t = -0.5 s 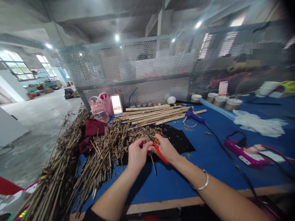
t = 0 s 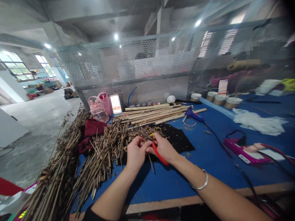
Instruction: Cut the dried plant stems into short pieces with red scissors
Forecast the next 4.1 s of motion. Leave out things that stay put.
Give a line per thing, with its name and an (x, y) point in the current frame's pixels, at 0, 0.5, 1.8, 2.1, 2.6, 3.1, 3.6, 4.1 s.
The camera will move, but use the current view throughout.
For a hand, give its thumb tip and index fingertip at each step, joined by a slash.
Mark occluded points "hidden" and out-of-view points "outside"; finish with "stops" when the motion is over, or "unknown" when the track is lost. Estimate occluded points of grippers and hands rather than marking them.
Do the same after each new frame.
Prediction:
red and yellow scissors: (153, 141) (154, 141) (152, 140) (153, 141) (152, 140) (153, 141) (153, 139) (148, 137)
thin dried plant stem: (150, 157) (152, 154) (153, 156) (151, 155) (152, 156) (149, 154) (149, 152) (144, 141)
left hand: (150, 141)/(147, 143) (149, 140)/(150, 143) (150, 140)/(147, 144) (149, 140)/(147, 143) (148, 139)/(150, 144) (146, 139)/(148, 144) (148, 141)/(149, 143) (144, 137)/(146, 139)
right hand: (146, 149)/(152, 142) (147, 146)/(155, 144) (147, 148)/(153, 142) (147, 147)/(155, 144) (147, 149)/(152, 141) (148, 148)/(155, 144) (149, 147)/(155, 143) (142, 143)/(147, 136)

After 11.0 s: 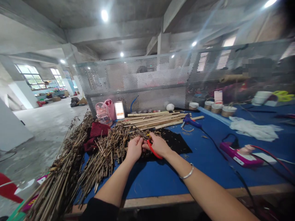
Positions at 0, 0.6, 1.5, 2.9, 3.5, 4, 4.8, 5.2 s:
left hand: (144, 138)/(146, 143) (142, 137)/(145, 140) (142, 137)/(145, 135) (143, 139)/(146, 136) (144, 139)/(146, 140) (143, 138)/(145, 136) (144, 138)/(147, 140) (143, 138)/(146, 142)

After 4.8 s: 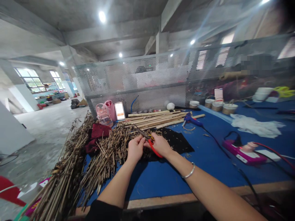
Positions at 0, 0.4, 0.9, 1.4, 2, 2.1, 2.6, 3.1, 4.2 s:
left hand: (145, 138)/(148, 140) (144, 138)/(147, 142) (143, 137)/(147, 139) (144, 138)/(145, 137) (144, 138)/(147, 135) (144, 138)/(145, 134) (144, 139)/(147, 138) (143, 138)/(143, 135) (142, 138)/(143, 135)

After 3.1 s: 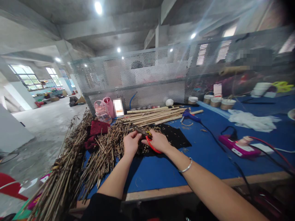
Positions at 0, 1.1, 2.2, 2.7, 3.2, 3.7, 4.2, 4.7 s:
left hand: (141, 134)/(142, 131) (141, 133)/(142, 131) (140, 133)/(143, 135) (140, 132)/(143, 136) (140, 133)/(143, 136) (137, 132)/(139, 137) (140, 133)/(143, 136) (140, 133)/(142, 137)

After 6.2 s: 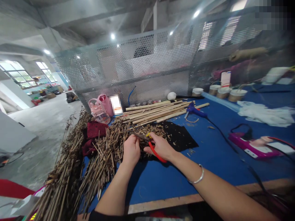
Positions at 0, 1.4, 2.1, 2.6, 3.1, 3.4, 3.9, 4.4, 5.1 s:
red and yellow scissors: (149, 140) (172, 158) (165, 124) (168, 119) (160, 124) (178, 117) (174, 120) (169, 122) (152, 131)
thin dried plant stem: hidden hidden (146, 138) (153, 138) (150, 141) (154, 135) (154, 138) (154, 142) (155, 158)
left hand: (138, 137)/(143, 138) (123, 145)/(122, 145) (144, 137)/(142, 142) (150, 134)/(150, 140) (140, 130)/(142, 133) (138, 136)/(138, 126) (152, 141)/(151, 135) (142, 136)/(142, 129) (146, 136)/(148, 138)
right hand: (145, 149)/(149, 142) (166, 165)/(171, 159) (156, 130)/(162, 131) (156, 123)/(160, 125) (151, 129)/(155, 128) (165, 118)/(168, 120) unknown

